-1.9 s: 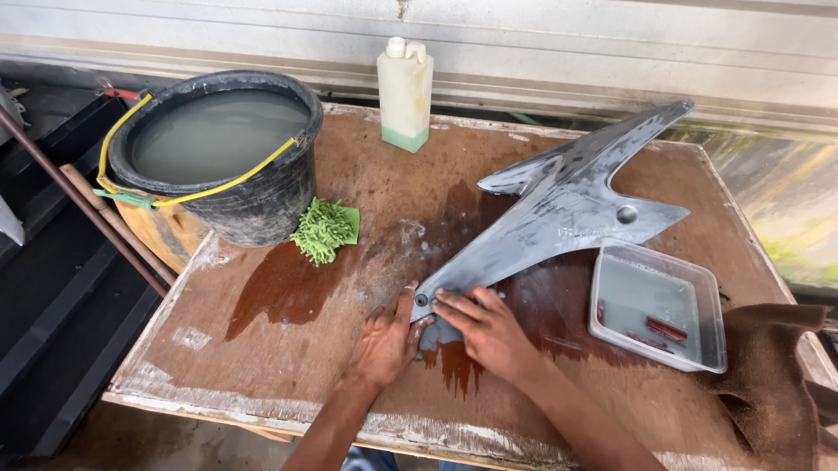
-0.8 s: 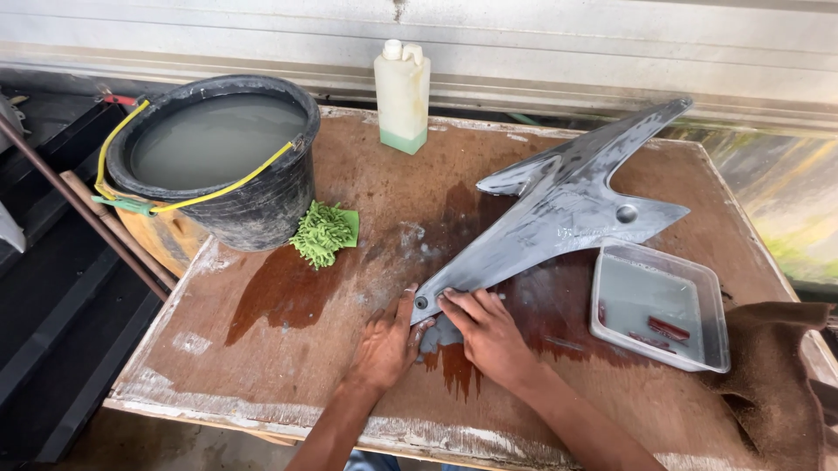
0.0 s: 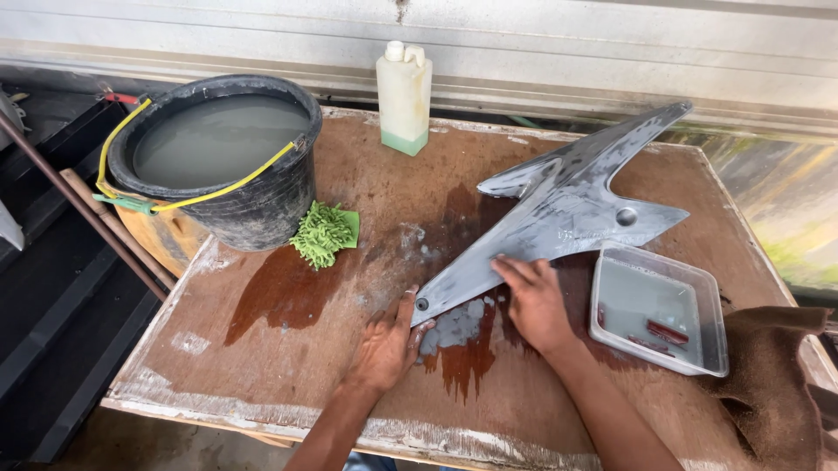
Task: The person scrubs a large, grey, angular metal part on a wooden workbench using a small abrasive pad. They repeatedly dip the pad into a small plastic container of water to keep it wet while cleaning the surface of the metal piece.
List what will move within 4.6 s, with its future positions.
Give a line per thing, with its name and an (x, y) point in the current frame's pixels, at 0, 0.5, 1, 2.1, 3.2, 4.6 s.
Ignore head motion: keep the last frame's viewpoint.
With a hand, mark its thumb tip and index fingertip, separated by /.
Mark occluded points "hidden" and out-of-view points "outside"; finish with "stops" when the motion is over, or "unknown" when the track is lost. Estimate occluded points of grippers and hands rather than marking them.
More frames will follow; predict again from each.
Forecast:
small abrasive pad: (501, 262) (490, 273) (467, 288) (462, 280) (441, 291) (490, 255)
right hand: (517, 290)/(492, 262) (514, 295)/(478, 272) (489, 308)/(453, 287) (489, 302)/(450, 278) (468, 310)/(432, 291) (510, 282)/(477, 251)

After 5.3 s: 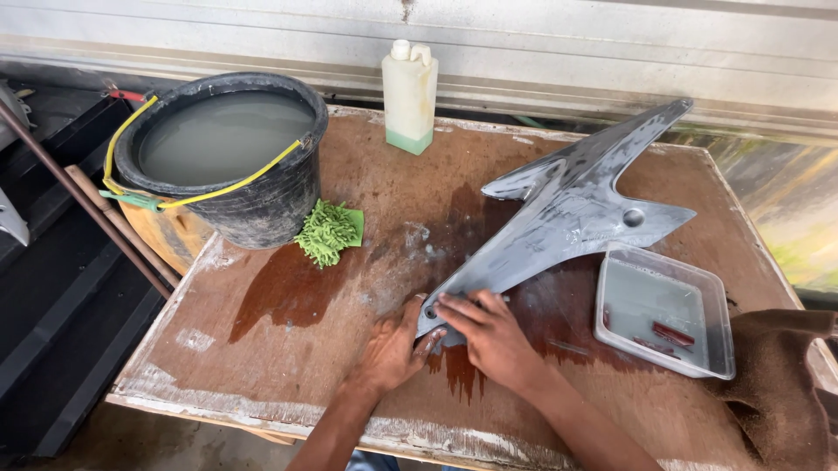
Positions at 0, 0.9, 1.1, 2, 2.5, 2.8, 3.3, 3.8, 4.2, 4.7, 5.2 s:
small abrasive pad: (444, 302) (502, 259) (445, 304) (490, 268) (508, 259) (455, 297) (440, 308) (445, 302) (493, 272) (510, 259) (515, 259)
right hand: (467, 325)/(435, 307) (521, 287)/(492, 253) (474, 339)/(440, 312) (510, 296)/(475, 262) (531, 290)/(498, 253) (487, 319)/(446, 297) (473, 326)/(432, 312) (475, 333)/(439, 306) (513, 299)/(480, 265) (527, 290)/(499, 258) (532, 288)/(507, 258)

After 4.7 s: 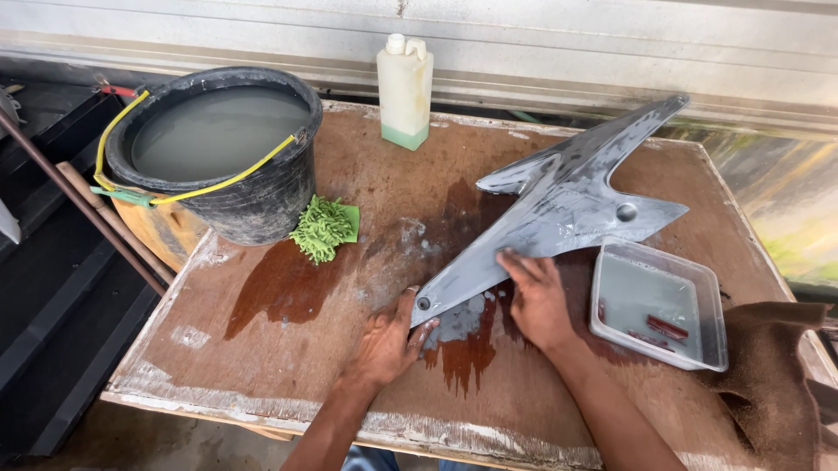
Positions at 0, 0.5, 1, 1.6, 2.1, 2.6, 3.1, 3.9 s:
small abrasive pad: (507, 255) (512, 255) (498, 251) (491, 255) (511, 250) (514, 249) (511, 249) (442, 295)
right hand: (524, 286)/(496, 254) (529, 283)/(504, 254) (516, 283)/(491, 253) (509, 281)/(477, 246) (525, 276)/(501, 248) (527, 276)/(507, 251) (530, 275)/(503, 246) (465, 317)/(432, 296)

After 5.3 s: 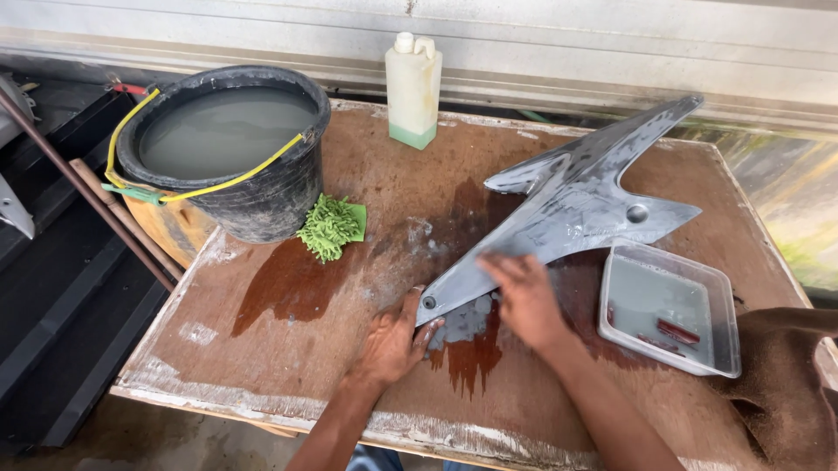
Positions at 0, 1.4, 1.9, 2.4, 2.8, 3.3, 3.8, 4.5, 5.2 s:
small abrasive pad: (487, 260) (451, 292) (462, 283) (481, 274) (529, 242) (525, 241) (479, 259) (510, 236) (464, 271)
right hand: (507, 279)/(473, 252) (475, 312)/(436, 292) (483, 307)/(448, 287) (498, 298)/(467, 273) (538, 266)/(520, 241) (540, 265)/(514, 238) (502, 283)/(470, 255) (528, 269)/(503, 237) (488, 294)/(451, 270)

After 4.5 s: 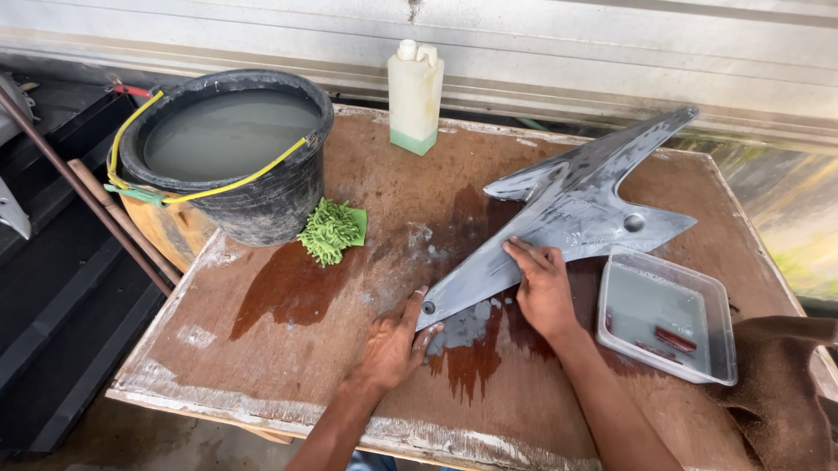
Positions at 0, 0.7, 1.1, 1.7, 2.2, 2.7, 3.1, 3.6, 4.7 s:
small abrasive pad: (512, 245) (466, 278) (504, 259) (486, 277) (489, 271) (504, 268) (484, 279) (450, 298) (441, 305)
left hand: (438, 327)/(420, 284) (438, 328)/(421, 282) (437, 328)/(421, 286) (432, 332)/(421, 286) (432, 335)/(424, 296) (418, 301)/(424, 286) (433, 282)/(439, 284) (429, 278)/(435, 280) (426, 280)/(437, 283)
right hand: (529, 277)/(505, 245) (489, 301)/(453, 278) (515, 286)/(493, 257) (507, 306)/(470, 272) (498, 293)/(475, 272) (515, 292)/(495, 270) (500, 307)/(475, 282) (474, 326)/(442, 303) (466, 327)/(432, 305)

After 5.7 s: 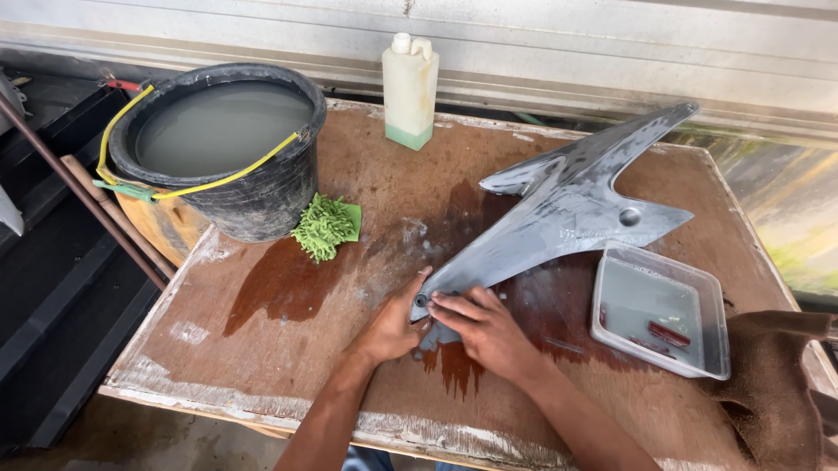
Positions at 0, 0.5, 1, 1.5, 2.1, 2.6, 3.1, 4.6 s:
small abrasive pad: (436, 301) (436, 302) (459, 289) (513, 260) (513, 257) (504, 259) (470, 274) (452, 282)
left hand: (423, 327)/(429, 273) (429, 318)/(427, 271) (431, 313)/(423, 273) (436, 309)/(422, 271) (423, 310)/(420, 270) (426, 309)/(420, 270) (418, 311)/(417, 273) (415, 313)/(420, 272)
right hand: (466, 325)/(431, 310) (462, 323)/(431, 314) (482, 306)/(447, 295) (521, 277)/(506, 262) (520, 277)/(505, 259) (517, 283)/(495, 261) (487, 302)/(461, 281) (461, 311)/(438, 284)

